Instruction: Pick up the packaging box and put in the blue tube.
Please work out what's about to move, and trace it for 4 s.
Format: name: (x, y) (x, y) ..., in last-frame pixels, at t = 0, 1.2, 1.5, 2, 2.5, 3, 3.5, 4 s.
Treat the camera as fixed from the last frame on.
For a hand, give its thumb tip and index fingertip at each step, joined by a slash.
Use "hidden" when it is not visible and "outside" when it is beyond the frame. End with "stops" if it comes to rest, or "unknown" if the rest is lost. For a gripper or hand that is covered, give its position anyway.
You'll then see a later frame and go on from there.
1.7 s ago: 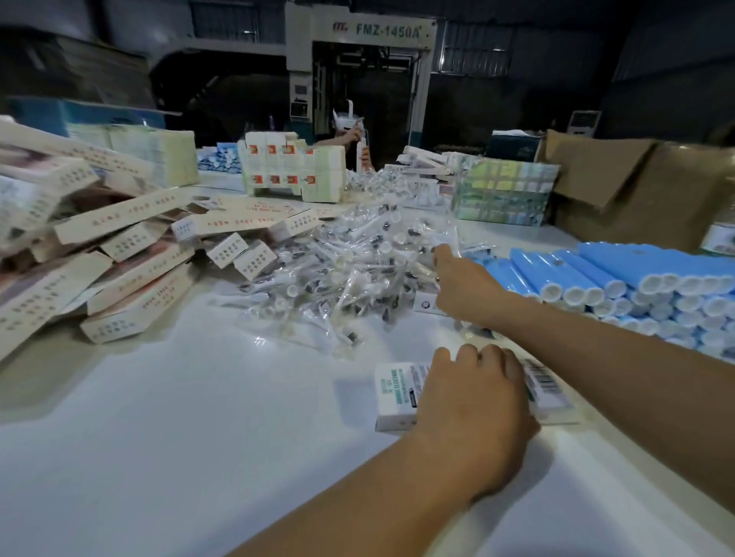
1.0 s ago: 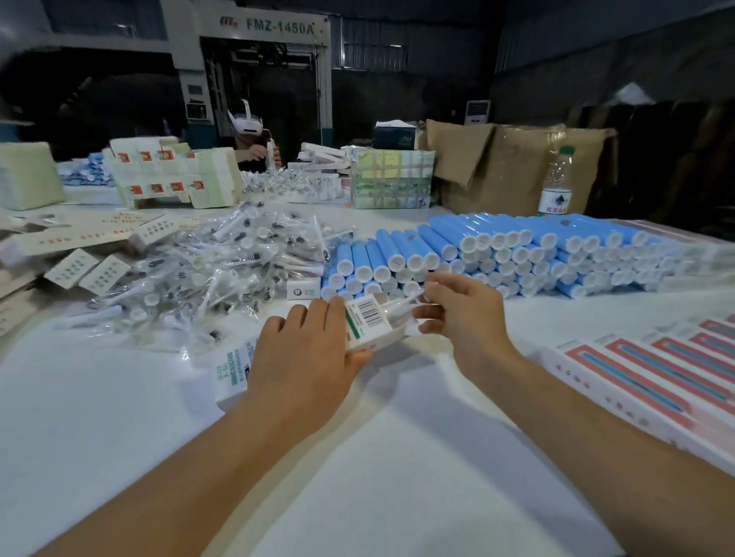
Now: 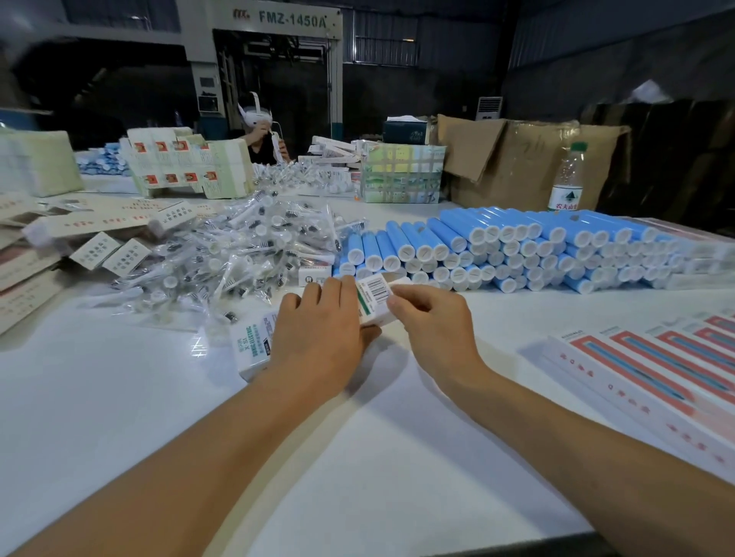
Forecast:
white and red toothbrush box: (316, 326) (335, 331) (332, 336) (328, 329) (330, 330) (318, 332) (315, 332) (310, 303)
left hand: (376, 316)/(344, 267) (395, 327)/(361, 272) (383, 338)/(364, 292) (385, 326)/(353, 274) (383, 328)/(353, 275) (372, 345)/(340, 291) (378, 322)/(347, 265) (368, 286)/(341, 249)
right hand: (391, 296)/(379, 291) (392, 304)/(387, 305) (388, 297)/(382, 313) (399, 301)/(381, 281) (397, 305)/(380, 276) (390, 306)/(393, 310) (392, 299)/(392, 310) (403, 283)/(389, 289)

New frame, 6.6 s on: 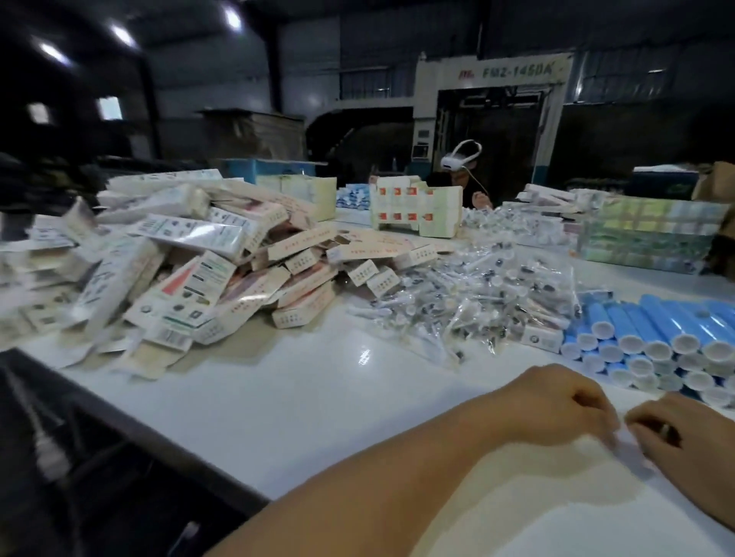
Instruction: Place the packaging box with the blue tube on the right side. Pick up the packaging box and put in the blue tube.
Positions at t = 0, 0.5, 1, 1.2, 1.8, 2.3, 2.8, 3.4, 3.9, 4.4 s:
white and red toothbrush box: (243, 304) (315, 323) (366, 336) (382, 341) (548, 402) (551, 407) (559, 411) (555, 404) (544, 395) (553, 395)

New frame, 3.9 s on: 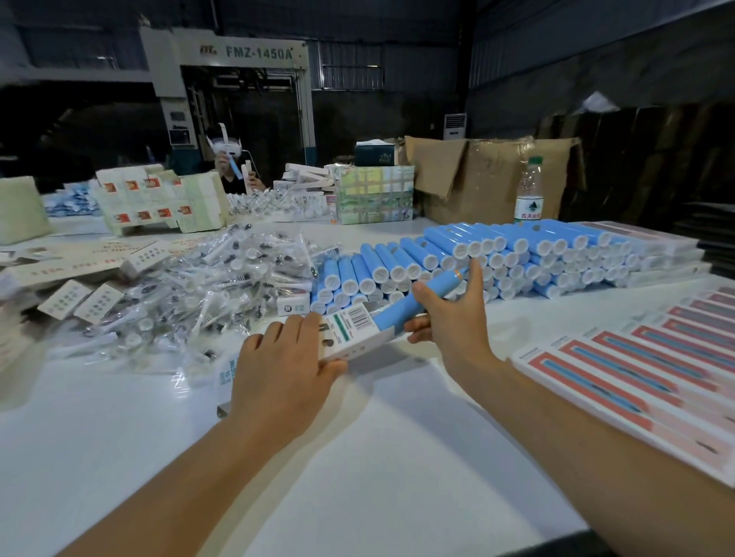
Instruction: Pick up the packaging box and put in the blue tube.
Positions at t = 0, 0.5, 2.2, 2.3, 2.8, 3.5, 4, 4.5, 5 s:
brush head in clear wrapper: hidden hidden (278, 260) (359, 260) (402, 307) hidden hidden hidden hidden
left hand: (344, 351)/(316, 308) (344, 347)/(314, 303) (334, 361)/(316, 319) (335, 352)/(314, 314) (346, 349)/(319, 300) (358, 364)/(332, 318) (337, 339)/(307, 297) (356, 352)/(330, 302) (365, 354)/(335, 305)
right hand: (414, 285)/(470, 255) (425, 291)/(415, 326) (269, 238)/(273, 228) (362, 230)/(362, 230) (425, 299)/(427, 289) (392, 296)/(372, 309) (381, 319)/(378, 301) (373, 329)/(378, 297) (378, 328)/(369, 331)

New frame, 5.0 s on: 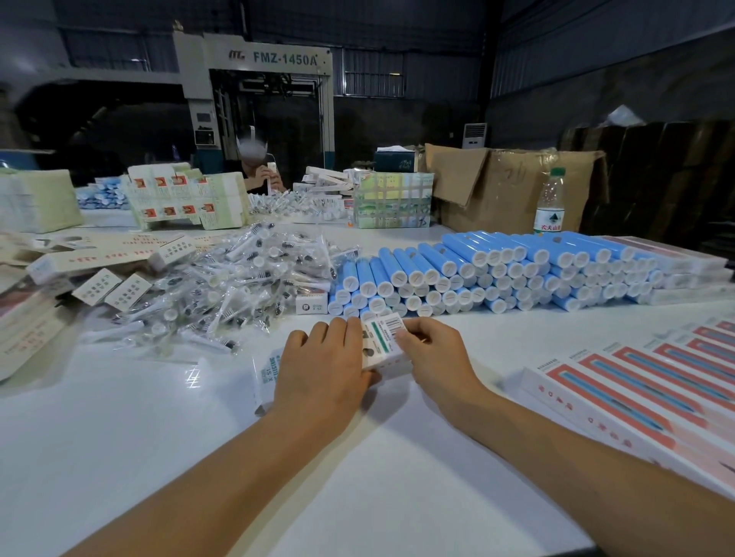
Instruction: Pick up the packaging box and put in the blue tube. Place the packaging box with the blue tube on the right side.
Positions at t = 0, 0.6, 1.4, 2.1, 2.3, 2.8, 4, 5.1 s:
white and red toothbrush box: (333, 361) (343, 355) (345, 358) (326, 317) (296, 314) (325, 346) (629, 398) hidden
left hand: (382, 354)/(355, 305) (383, 354)/(353, 303) (379, 372)/(351, 321) (360, 303)/(334, 302) (303, 260)/(306, 284) (295, 308)/(332, 333) (363, 340)/(374, 346) (75, 270)/(69, 279)
right hand: (396, 330)/(387, 331) (401, 320)/(392, 325) (409, 325)/(396, 305) (400, 303)/(384, 303) (364, 335)/(361, 309) (306, 391)/(322, 330) (561, 386)/(560, 363) (372, 368)/(363, 373)

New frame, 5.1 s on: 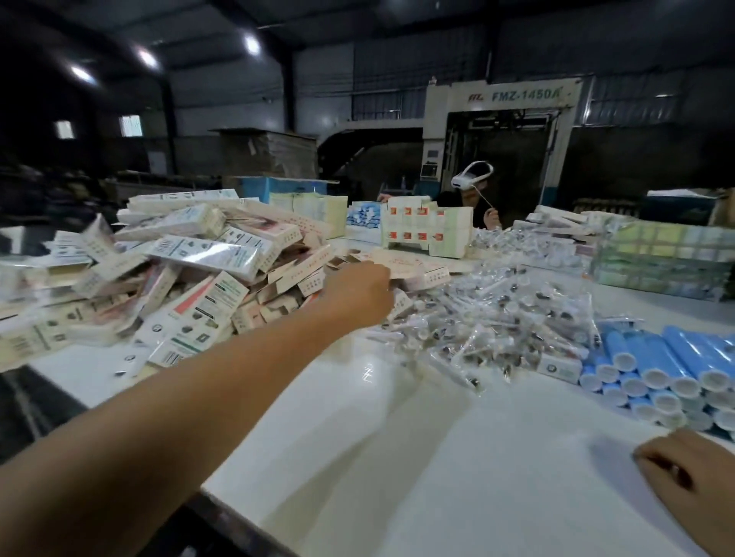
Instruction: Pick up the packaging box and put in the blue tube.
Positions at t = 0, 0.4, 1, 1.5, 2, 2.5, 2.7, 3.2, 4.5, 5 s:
white and red toothbrush box: hidden (313, 310) (336, 251) (529, 419) (543, 428) (562, 426) (556, 445) (560, 449) (571, 428) (577, 440)
left hand: (385, 286)/(379, 291) (321, 317)/(311, 307) (365, 186)/(338, 144) (641, 451)/(671, 357) (649, 459)/(668, 364) (623, 476)/(595, 401) (605, 518)/(584, 435) (645, 489)/(626, 405) (655, 453)/(622, 373) (665, 468)/(629, 383)
right hand: (650, 485)/(645, 490) (642, 478)/(631, 473) (640, 453)/(638, 474) (682, 423)/(658, 441) (671, 444)/(726, 470) (695, 443)/outside outside outside outside outside

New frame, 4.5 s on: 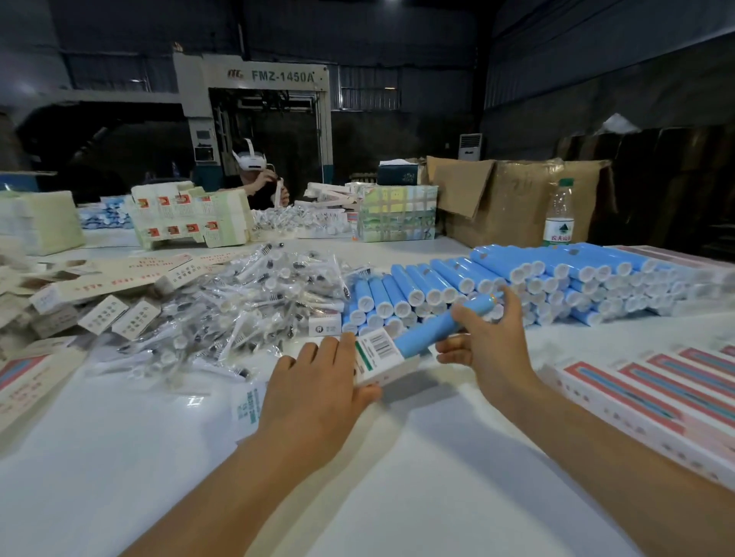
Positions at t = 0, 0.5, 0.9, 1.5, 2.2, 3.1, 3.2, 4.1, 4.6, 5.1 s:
white and red toothbrush box: (322, 381) (328, 390) (344, 401) (338, 395) (331, 387) (334, 375) (328, 371) (340, 397) (338, 384) (350, 391)
brush head in clear wrapper: hidden hidden hidden (344, 262) (427, 353) hidden hidden hidden hidden hidden
left hand: (378, 373)/(351, 317) (386, 382)/(357, 323) (382, 404)/(357, 356) unknown
right hand: (450, 310)/(496, 277) (451, 327)/(443, 360) (381, 251)/(382, 273) (340, 243)/(340, 228) (451, 326)/(453, 330) (436, 324)/(424, 323) (433, 335)/(428, 328) (411, 364)/(401, 358) (417, 337)/(452, 297) (420, 350)/(405, 359)

